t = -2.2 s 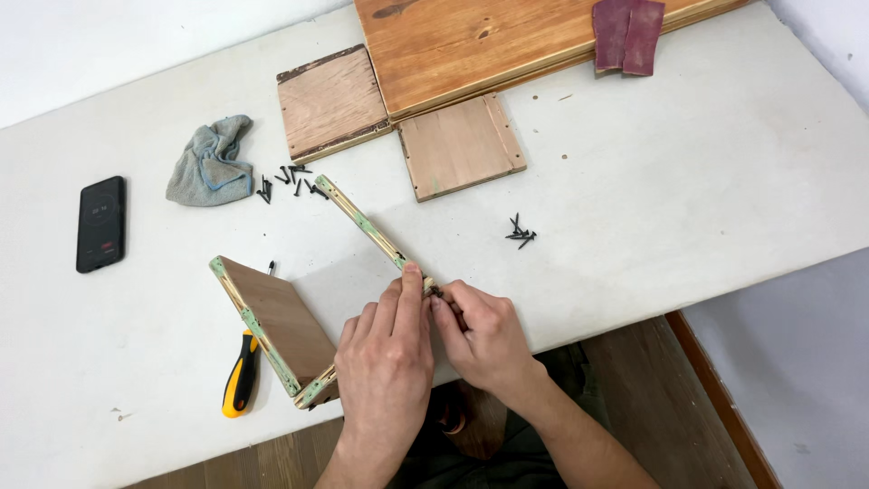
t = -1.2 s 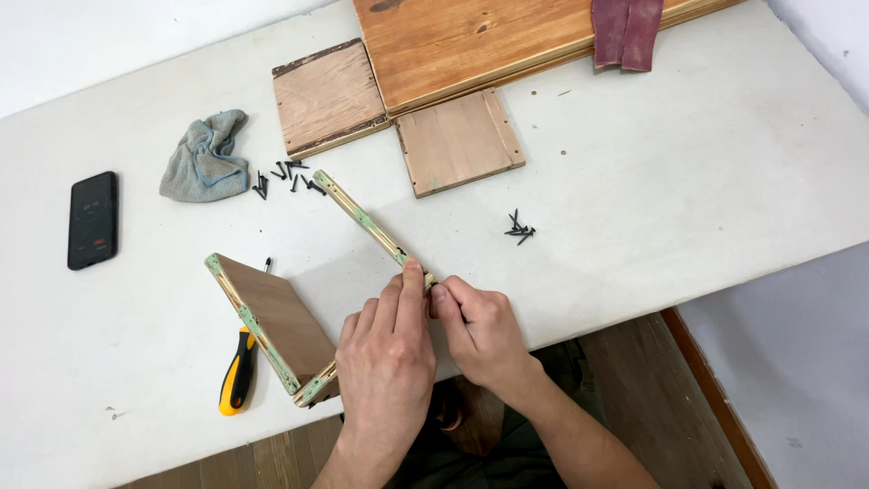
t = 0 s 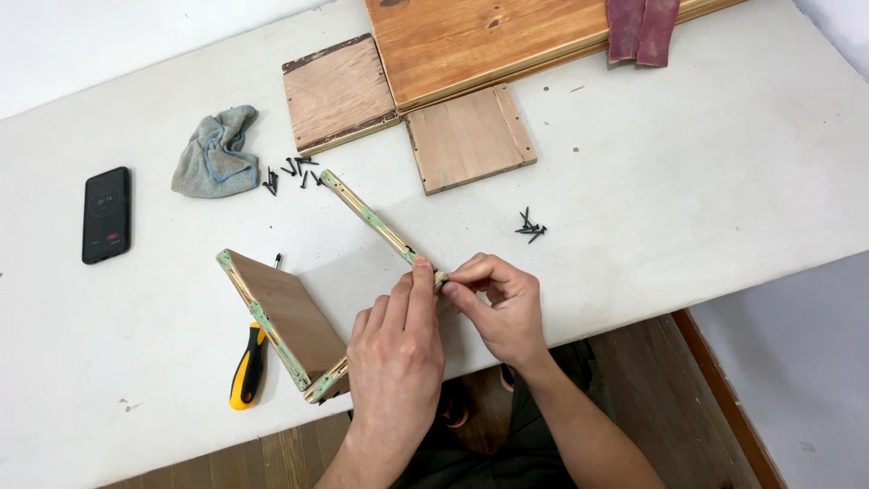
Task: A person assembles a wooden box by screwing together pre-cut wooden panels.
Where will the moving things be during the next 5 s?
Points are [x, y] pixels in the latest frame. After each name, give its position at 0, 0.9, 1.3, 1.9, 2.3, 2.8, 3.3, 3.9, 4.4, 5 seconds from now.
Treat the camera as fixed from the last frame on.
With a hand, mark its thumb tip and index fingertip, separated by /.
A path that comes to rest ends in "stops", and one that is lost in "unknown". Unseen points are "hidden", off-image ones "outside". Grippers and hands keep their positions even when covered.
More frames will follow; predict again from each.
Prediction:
U-shaped plywood box assembly: [331, 295] [338, 294] [340, 293] [346, 290] [351, 290] [352, 291] [347, 295] [341, 297] stops
black screw: hidden [541, 236] [541, 235] [505, 275] [467, 304] [465, 302] [461, 302] stops
right hand: [446, 286]/[450, 283] [545, 241]/[539, 210] [551, 242]/[543, 232] [518, 288]/[509, 276] [478, 316]/[473, 310] [478, 314]/[472, 309] [468, 313]/[469, 309] [461, 308]/[465, 305] stops

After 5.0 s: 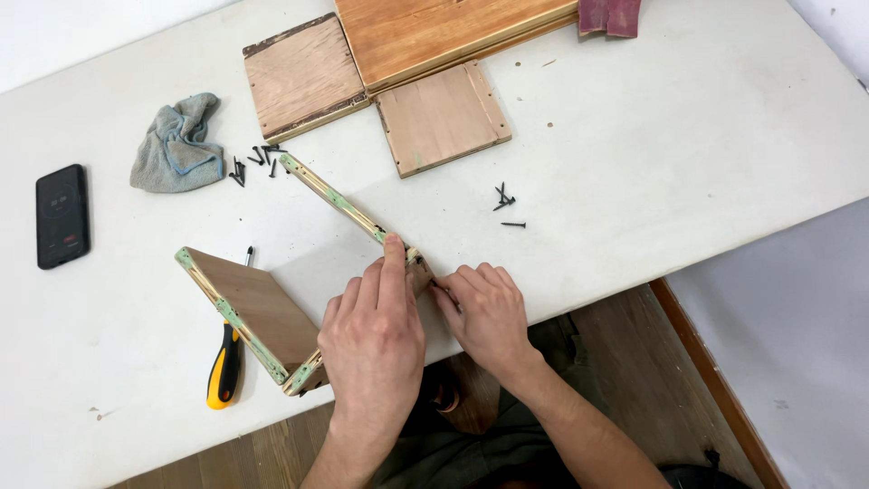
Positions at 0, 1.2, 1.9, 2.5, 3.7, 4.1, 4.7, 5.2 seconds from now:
black screw: [418, 259] [408, 273] [403, 288] [401, 290] [406, 248] stops
black screw: [434, 283] [426, 293] [424, 303] [428, 296] [425, 276] hidden hidden hidden
left hand: [398, 280]/[392, 238] [390, 292]/[389, 249] [381, 302]/[389, 265] [380, 302]/[402, 259] [391, 265]/[392, 225] stops
right hand: [438, 289]/[441, 288] [427, 306]/[435, 294] [421, 311]/[411, 275] [421, 322]/[429, 292] [432, 282]/[440, 285] [430, 281]/[439, 279] [426, 284]/[435, 275] [438, 281]/[438, 280]

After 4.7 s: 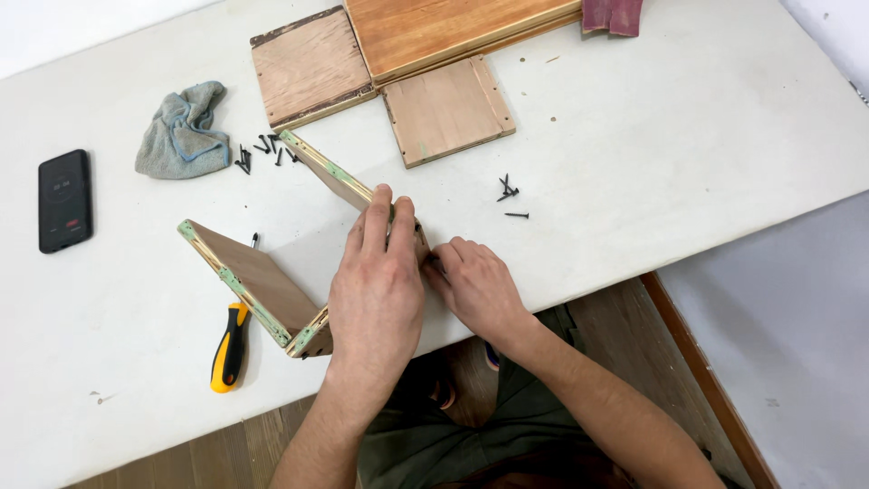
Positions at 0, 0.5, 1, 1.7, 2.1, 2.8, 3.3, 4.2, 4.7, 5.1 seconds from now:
black screw: [517, 215] [517, 215] [517, 215] [461, 241] [431, 248] [423, 244] stops
right hand: [432, 270]/[441, 262] [444, 267]/[444, 266] [530, 221]/[540, 199] [473, 247]/[469, 242] [440, 251]/[438, 246] [428, 252]/[428, 253] [425, 250]/[437, 262] [430, 241]/[430, 278] [433, 236]/[425, 272] [425, 251]/[430, 264]

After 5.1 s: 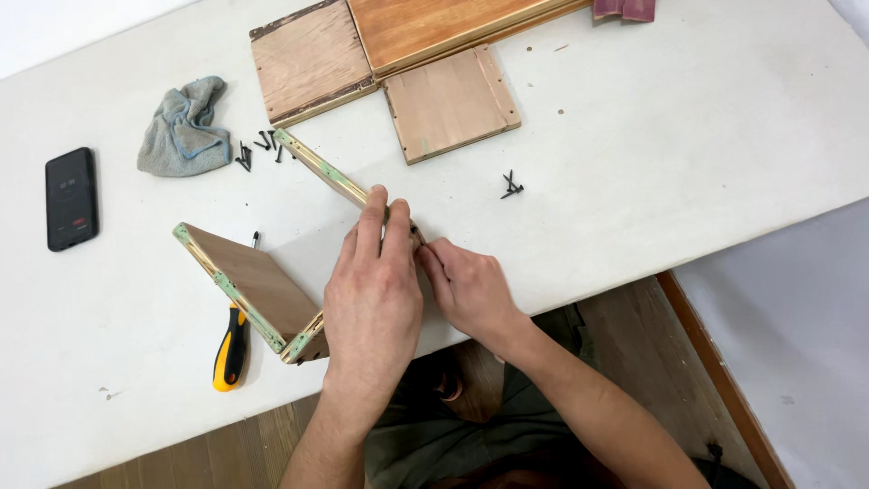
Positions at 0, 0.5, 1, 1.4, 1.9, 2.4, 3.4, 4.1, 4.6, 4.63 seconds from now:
right hand: [425, 254]/[430, 267] [424, 258]/[434, 270] [429, 257]/[434, 263] [428, 249]/[431, 269] [431, 240]/[426, 275] [432, 242]/[436, 263] [444, 244]/[440, 245] [446, 247]/[442, 248] [437, 249]/[436, 251] [437, 249]/[435, 251]

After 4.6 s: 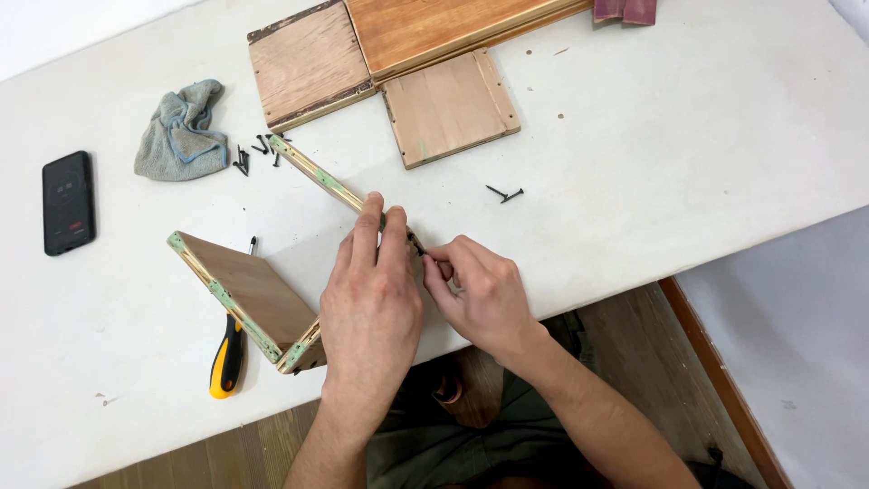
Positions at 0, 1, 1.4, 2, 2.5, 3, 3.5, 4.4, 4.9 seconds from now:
right hand: [430, 259]/[429, 261] [425, 254]/[420, 251] [425, 243]/[421, 264] [423, 256]/[426, 262] [423, 240]/[434, 281] [420, 250]/[427, 269] [426, 253]/[442, 260] [425, 254]/[442, 273] [427, 241]/[434, 277]

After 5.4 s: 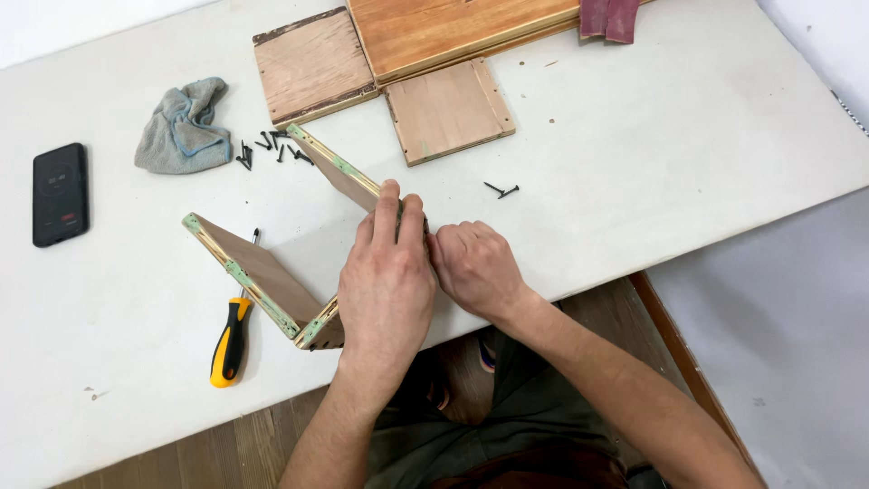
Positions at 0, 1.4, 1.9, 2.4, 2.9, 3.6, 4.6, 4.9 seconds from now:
U-shaped plywood box assembly: [316, 247] [313, 241] [302, 228] [317, 230] [324, 223] [320, 234] [330, 232] [332, 231]
yellow and black screwdriver: [235, 325] [235, 325] [235, 325] [235, 325] [223, 309] [245, 404] [280, 405] [277, 405]
left hand: [414, 243]/[411, 202] [407, 247]/[425, 214] [368, 290]/[401, 279] [312, 292]/[328, 286] [250, 321]/[208, 301] [221, 438]/[235, 396] [253, 435]/[268, 401] [250, 436]/[264, 399]
right hand: [429, 240]/[449, 256] [446, 239]/[437, 203] [397, 280]/[375, 237] [383, 293]/[383, 261] [367, 317]/[303, 295] [348, 336]/[331, 288] [361, 328]/[347, 294] [365, 328]/[350, 295]

